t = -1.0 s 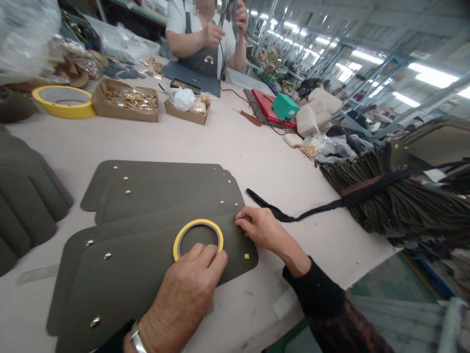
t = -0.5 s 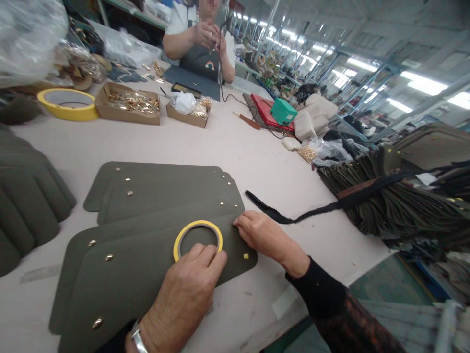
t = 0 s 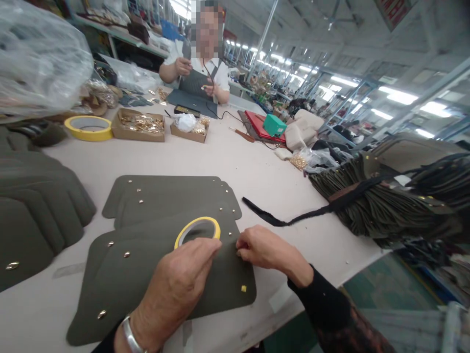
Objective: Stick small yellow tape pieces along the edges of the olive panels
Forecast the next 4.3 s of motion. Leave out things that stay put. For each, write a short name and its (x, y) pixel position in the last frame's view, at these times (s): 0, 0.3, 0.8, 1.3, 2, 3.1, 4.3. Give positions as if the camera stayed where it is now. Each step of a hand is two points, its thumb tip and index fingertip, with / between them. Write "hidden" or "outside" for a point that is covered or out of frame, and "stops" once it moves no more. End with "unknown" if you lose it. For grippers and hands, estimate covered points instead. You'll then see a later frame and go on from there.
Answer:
narrow yellow tape roll: (198, 239) (197, 255) (193, 261) (191, 252) (192, 254) (188, 260) (200, 241)
small yellow tape piece: hidden hidden (218, 263) (233, 234) (237, 250) stops
left hand: (214, 256)/(223, 247) (215, 265)/(219, 233) (211, 269)/(217, 270) (205, 268)/(211, 270) (203, 271)/(213, 273) (206, 272)/(212, 241) (213, 260)/(219, 261)
right hand: (243, 248)/(242, 252) (229, 260)/(220, 256) (226, 267)/(219, 272) (235, 231)/(235, 235) (236, 230)/(233, 228) (224, 263)/(215, 257) (232, 222)/(230, 224)

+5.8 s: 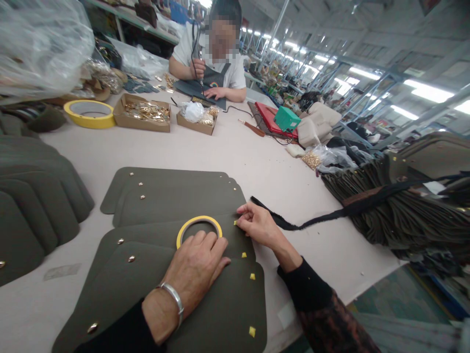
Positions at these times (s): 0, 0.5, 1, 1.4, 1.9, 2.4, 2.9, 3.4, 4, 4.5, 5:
narrow yellow tape roll: (199, 237) (199, 237) (198, 237) (190, 228) (200, 232) (206, 234) (223, 208) (206, 207) (205, 209) (207, 214) (212, 212)
olive studded panel: (179, 208) (179, 208) (179, 208) (179, 208) (179, 208) (179, 208) (179, 208) (179, 208) (179, 208) (179, 208) (175, 219)
small yellow tape piece: (236, 223) (237, 222) hidden hidden hidden hidden (246, 232) stops
small yellow tape piece: hidden hidden hidden hidden hidden (230, 241) (248, 207) (241, 211) (243, 235) stops
left hand: (224, 256)/(222, 250) (225, 255)/(222, 250) (225, 254)/(221, 250) (220, 244)/(217, 237) (216, 244)/(223, 226) (226, 249)/(232, 235) (237, 222)/(239, 229) (216, 222)/(224, 226) (214, 224)/(222, 227) (217, 229)/(225, 230) (228, 224)/(234, 224)
right hand: (240, 222)/(238, 214) (242, 222)/(240, 221) (239, 225)/(238, 229) (242, 227)/(241, 235) (236, 231)/(228, 226) (238, 245)/(230, 248) (248, 209)/(247, 213) (245, 212)/(242, 215) (248, 205)/(246, 205) (241, 206)/(241, 213) (247, 228)/(243, 231)

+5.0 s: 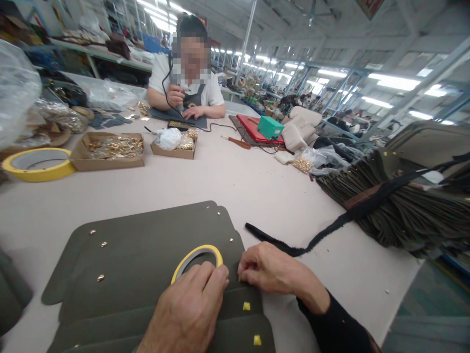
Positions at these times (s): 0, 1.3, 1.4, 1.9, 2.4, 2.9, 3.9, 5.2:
narrow yellow tape roll: (197, 270) (197, 265) (197, 265) (198, 264) (196, 274) (197, 273) (189, 261) (192, 260)
small yellow tape piece: hidden (236, 242) (235, 242) (233, 245) hidden hidden hidden (231, 270)
small yellow tape piece: hidden hidden hidden hidden hidden hidden (219, 263) (233, 249)
left hand: (218, 284)/(227, 279) (216, 284)/(223, 289) (212, 286)/(221, 288) (211, 285)/(221, 288) (216, 290)/(223, 291) (224, 285)/(226, 285) (214, 271)/(217, 273) (209, 279)/(215, 283)
right hand: (246, 272)/(242, 277) (237, 242)/(238, 246) (238, 240)/(238, 244) (236, 243)/(233, 246) (235, 247)/(232, 250) (238, 263)/(235, 268) (227, 265)/(221, 271) (231, 245)/(235, 250)

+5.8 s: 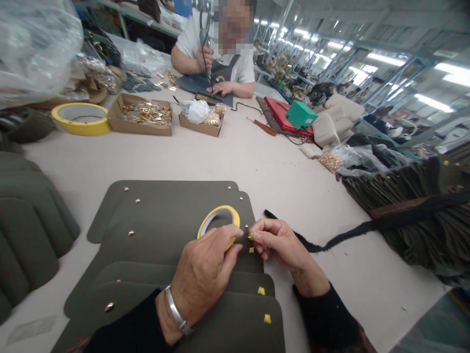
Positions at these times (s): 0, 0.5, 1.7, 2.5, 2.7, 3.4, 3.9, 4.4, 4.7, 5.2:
narrow yellow tape roll: (219, 227) (223, 231) (222, 229) (222, 231) (220, 231) (209, 229) (209, 229) (210, 228) (208, 218) (217, 224)
small yellow tape piece: (250, 235) (243, 239) (241, 243) (242, 236) (255, 231) (246, 228) (245, 228) (244, 228) hidden hidden
left hand: (236, 245)/(242, 236) (235, 244)/(238, 236) (232, 244)/(236, 231) (230, 247)/(238, 237) (233, 247)/(241, 236) (229, 245)/(235, 238) (228, 245)/(234, 240) (229, 241)/(235, 238) (229, 233)/(241, 216) (235, 238)/(240, 215)
right hand: (252, 234)/(253, 240) (245, 236)/(245, 244) (241, 241)/(242, 248) (244, 234)/(244, 242) (254, 228)/(255, 235) (252, 230)/(248, 234) (249, 224)/(246, 218) (248, 227)/(244, 230) (248, 230)/(246, 235) (246, 236)/(238, 235)

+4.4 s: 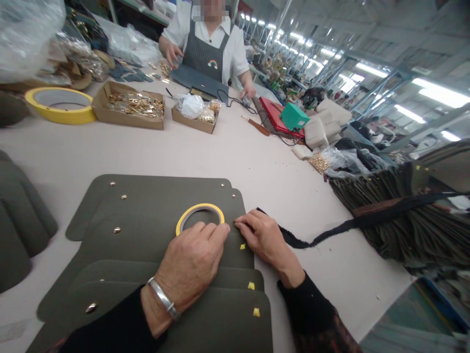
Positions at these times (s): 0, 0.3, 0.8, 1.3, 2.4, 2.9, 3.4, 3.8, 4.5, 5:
narrow yellow tape roll: (201, 225) (199, 215) (209, 221) (201, 220) (196, 217) (196, 217) (189, 220) (195, 213) stops
olive studded panel: (158, 246) (158, 246) (158, 246) (158, 246) (158, 246) (158, 246) (150, 253) stops
small yellow tape piece: hidden hidden hidden (228, 230) (236, 204) (234, 202) (232, 202) hidden hidden hidden
small yellow tape piece: hidden hidden hidden hidden hidden hidden hidden hidden (220, 220) (227, 210)
left hand: (220, 238)/(226, 235) (220, 230)/(233, 212) (226, 235)/(232, 212) (223, 235)/(227, 236) (212, 235)/(215, 239) (210, 235)/(215, 239) (214, 229)/(213, 234) (215, 225)/(227, 209) (214, 224)/(217, 225) (206, 231)/(210, 236)
right hand: (240, 224)/(235, 227) (239, 227)/(236, 232) (238, 232)/(229, 232) (235, 233)/(231, 237) (237, 203)/(238, 210) (237, 202)/(237, 198) (236, 204)/(233, 206) (236, 214)/(229, 212) (229, 224)/(221, 229) (231, 208)/(231, 214)

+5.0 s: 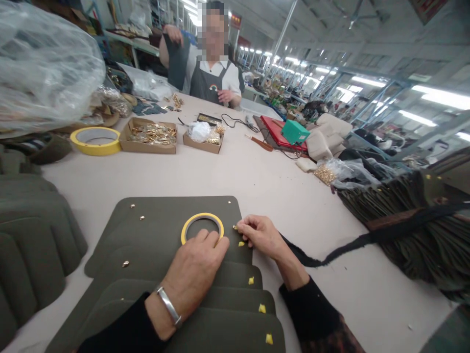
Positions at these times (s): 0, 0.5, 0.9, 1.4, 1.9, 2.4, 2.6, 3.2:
narrow yellow tape roll: (203, 233) (203, 235) (203, 235) (201, 229) (203, 229) (201, 231) (198, 225) (198, 230)
small yellow tape piece: hidden hidden hidden hidden hidden (225, 233) (226, 226) (227, 202)
left hand: (216, 250)/(219, 255) (216, 251)/(220, 256) (214, 252)/(221, 256) (218, 239)/(225, 235) (222, 237)/(224, 215) (218, 238)/(224, 237) (217, 236)/(220, 240) (208, 244)/(215, 247)
right hand: (238, 226)/(239, 232) (237, 226)/(233, 230) (239, 228)/(234, 230) (235, 226)/(235, 231) (233, 235)/(225, 229) (232, 237)/(227, 242) (229, 224)/(229, 229) (231, 202)/(229, 207)

